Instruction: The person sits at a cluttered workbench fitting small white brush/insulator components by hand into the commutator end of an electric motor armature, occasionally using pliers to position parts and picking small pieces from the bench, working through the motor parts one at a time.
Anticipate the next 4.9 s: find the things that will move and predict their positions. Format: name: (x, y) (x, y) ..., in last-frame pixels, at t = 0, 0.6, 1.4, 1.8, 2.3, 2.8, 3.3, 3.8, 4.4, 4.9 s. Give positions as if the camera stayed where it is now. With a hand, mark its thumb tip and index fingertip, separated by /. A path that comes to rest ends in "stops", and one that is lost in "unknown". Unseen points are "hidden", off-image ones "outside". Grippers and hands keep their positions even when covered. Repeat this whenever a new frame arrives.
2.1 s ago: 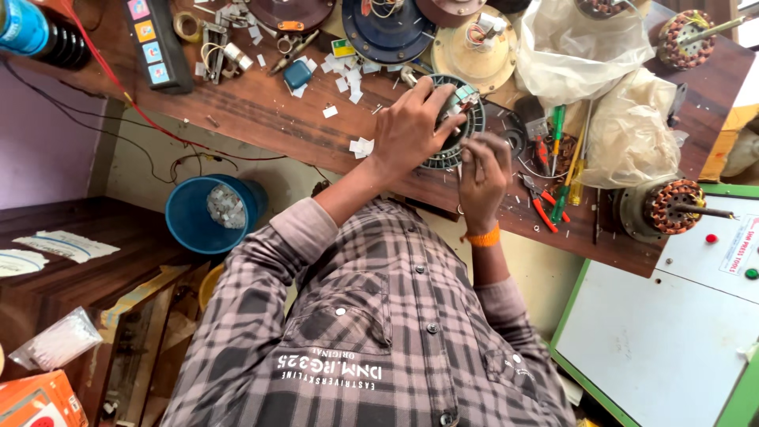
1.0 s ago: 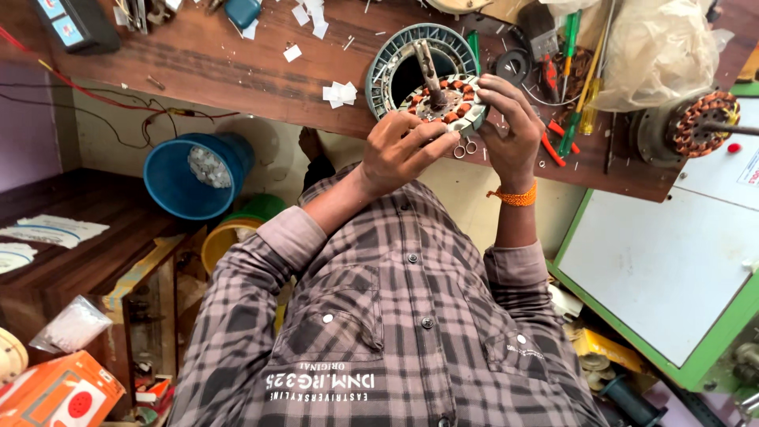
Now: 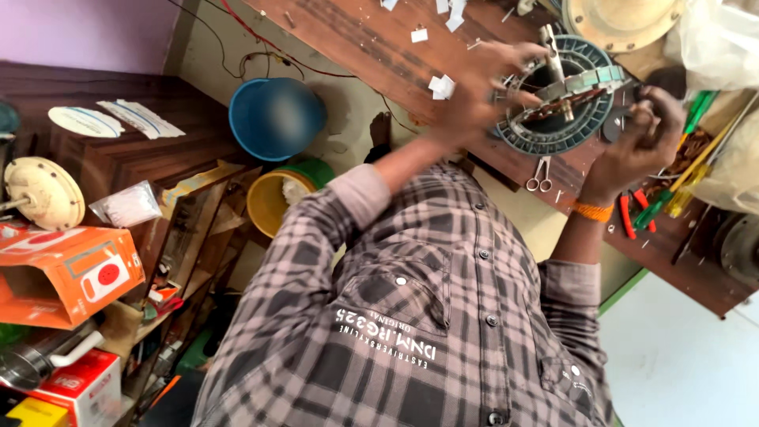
copper-wound motor armature with shaft: (569, 94) (574, 59) stops
small white insulation paper piece: hidden hidden (447, 67) (454, 110) (475, 104) (523, 98) (529, 92) (566, 102) (588, 120) (603, 144)
left hand: (539, 89)/(546, 70) (458, 80)/(480, 59) (472, 66)/(488, 16) (460, 92)/(463, 74) (478, 114)/(473, 100) (515, 100)/(524, 87) (527, 96)/(527, 91) (554, 118)/(567, 101) (588, 122)/(590, 114) (596, 147)/(603, 140)
right hand: (650, 96)/(650, 82) (535, 171)/(530, 165) (474, 166)/(472, 145) (471, 124)/(466, 112) (475, 115)/(485, 113) (524, 108)/(528, 97) (538, 95)/(547, 88) (568, 112)/(572, 101) (592, 116)/(596, 111) (590, 141)/(611, 141)

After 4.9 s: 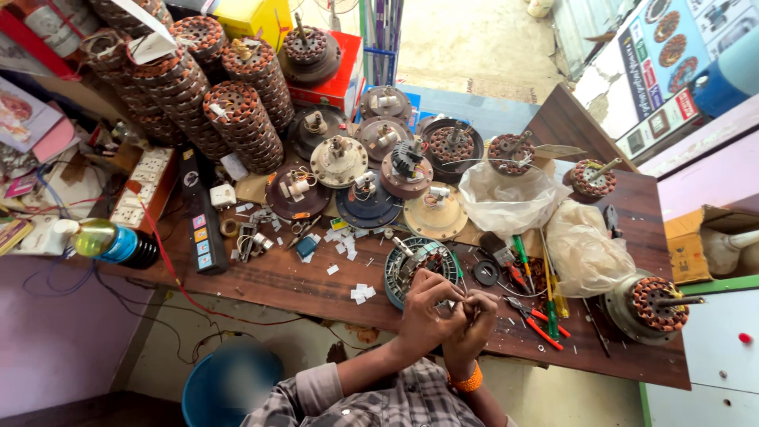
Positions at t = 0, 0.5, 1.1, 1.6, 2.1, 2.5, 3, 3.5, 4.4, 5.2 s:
small white insulation paper piece: (464, 301) (478, 308) (478, 302) (482, 302) (487, 302) (476, 308) (464, 309) (456, 314) (477, 333) (443, 326)
left hand: (457, 304)/(457, 299) (473, 307)/(472, 302) (473, 301)/(472, 299) (462, 293)/(462, 292) (477, 310)/(479, 293) (468, 311)/(472, 299) (459, 315)/(461, 304) (453, 315)/(456, 302) (436, 290)/(442, 283) (434, 323)/(432, 316)
right hand: (461, 303)/(470, 298) (487, 305)/(488, 305) (492, 297)/(495, 293) (521, 315)/(525, 315) (484, 303)/(490, 291) (477, 313)/(484, 293) (473, 317)/(473, 306) (460, 323)/(463, 308) (483, 337)/(483, 322) (450, 333)/(455, 317)

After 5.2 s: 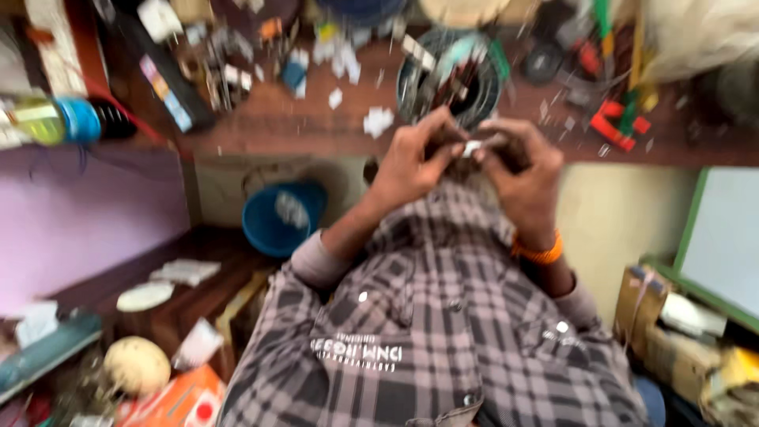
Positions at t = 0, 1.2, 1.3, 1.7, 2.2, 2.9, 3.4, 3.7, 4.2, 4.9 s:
small white insulation paper piece: (472, 147) (472, 155) (472, 151) (467, 142) (465, 145) (478, 138) (415, 157) (411, 162) (404, 170) (397, 180)
left hand: (459, 146)/(456, 138) (459, 157)/(465, 143) (460, 158)/(461, 142) (459, 147)/(454, 141) (457, 148)/(452, 131) (471, 136)/(473, 122) (412, 179)/(405, 163) (349, 266)/(360, 244) (354, 263)/(374, 249) (397, 203)/(386, 191)
right hand: (481, 154)/(488, 133) (471, 154)/(482, 148) (474, 152)/(484, 140) (470, 142)/(471, 135) (474, 143)/(481, 135) (482, 130)/(481, 129) (405, 138)/(414, 143) outside outside (381, 155)/(376, 175)

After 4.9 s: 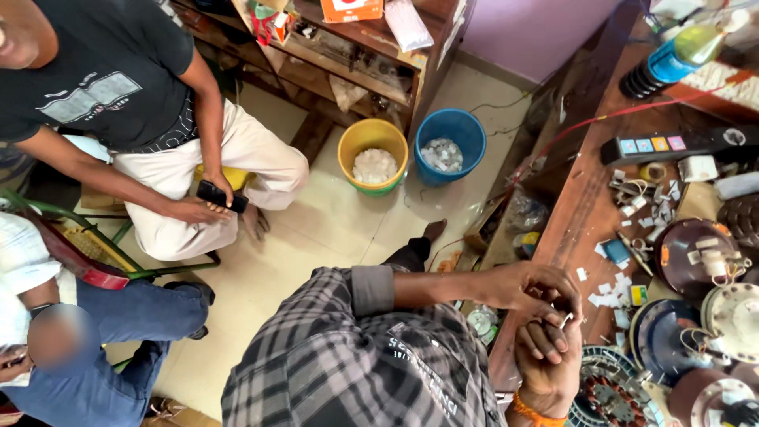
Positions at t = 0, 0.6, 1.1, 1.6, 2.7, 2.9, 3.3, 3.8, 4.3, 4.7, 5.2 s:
small white insulation paper piece: (566, 320) (575, 358) (577, 341) (572, 341) hidden hidden (494, 304) (548, 315) hidden hidden hidden
left hand: (559, 318)/(571, 312) (566, 364)/(608, 343) (574, 338)/(576, 329) (565, 341)/(569, 329) unknown
right hand: (582, 313)/(563, 298) (574, 363)/(586, 359) (580, 350)/(637, 357) (571, 350)/(615, 358) outside outside (519, 382)/(531, 370) (544, 373)/(554, 355) (577, 405)/(583, 390) (564, 413)/(567, 405) outside

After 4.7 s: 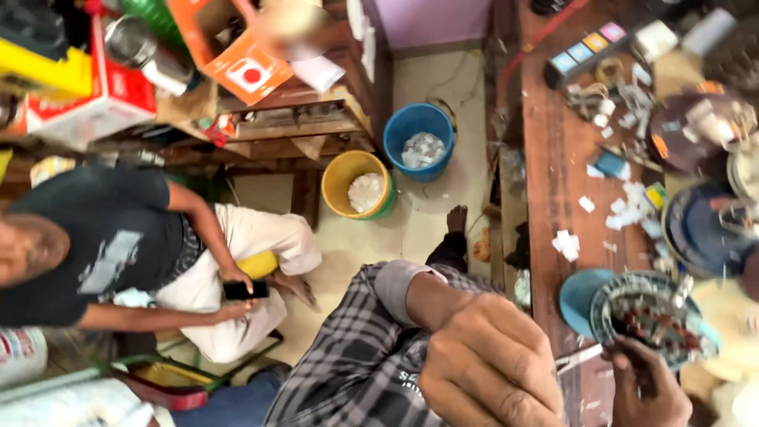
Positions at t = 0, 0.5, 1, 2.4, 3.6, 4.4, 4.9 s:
left hand: (513, 418)/(521, 419) outside outside (541, 368)/(548, 354) (540, 420)/(555, 402) (537, 396)/(573, 391) (591, 336)/(601, 330)
right hand: (620, 353)/(622, 344) (631, 386)/(631, 374) (641, 384)/(642, 372) (558, 370)/(559, 358) outside outside (574, 344)/(583, 344)

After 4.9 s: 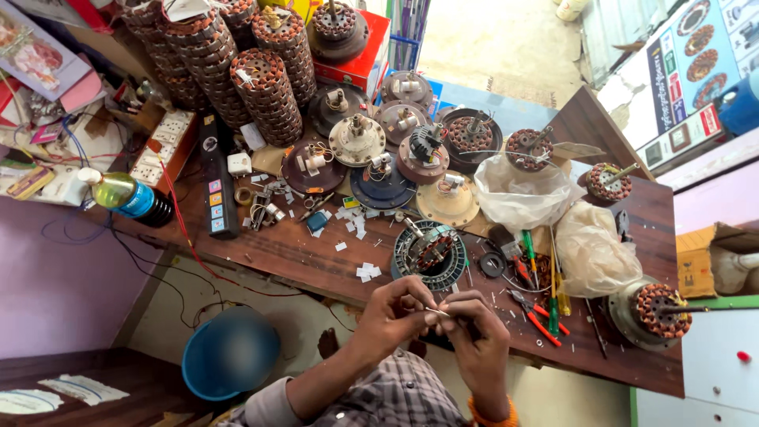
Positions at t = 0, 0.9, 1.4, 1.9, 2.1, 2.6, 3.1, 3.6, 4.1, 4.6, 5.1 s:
small white insulation paper piece: (438, 312) (403, 347) (411, 323) (426, 295) (429, 296) (419, 283) (416, 277) stops
steel scissors: (470, 279) (470, 279) (454, 318) (456, 347) (431, 335) (421, 320) (418, 313) (421, 310) (422, 313) (424, 311) (443, 326)
left hand: (438, 316)/(435, 307) (409, 343)/(411, 340) (409, 319)/(413, 312) (422, 289)/(426, 285) (426, 287)/(428, 285) (416, 274)/(417, 271) (412, 268)/(414, 266) stops
right hand: (446, 321)/(447, 315) (439, 341)/(440, 339) (453, 332)/(468, 314) (429, 381)/(423, 359) (412, 390)/(398, 362) (404, 387)/(397, 368) (402, 383)/(396, 367) (407, 381)/(401, 368) (409, 379)/(403, 374) (409, 374)/(405, 372) (430, 356)/(422, 360)

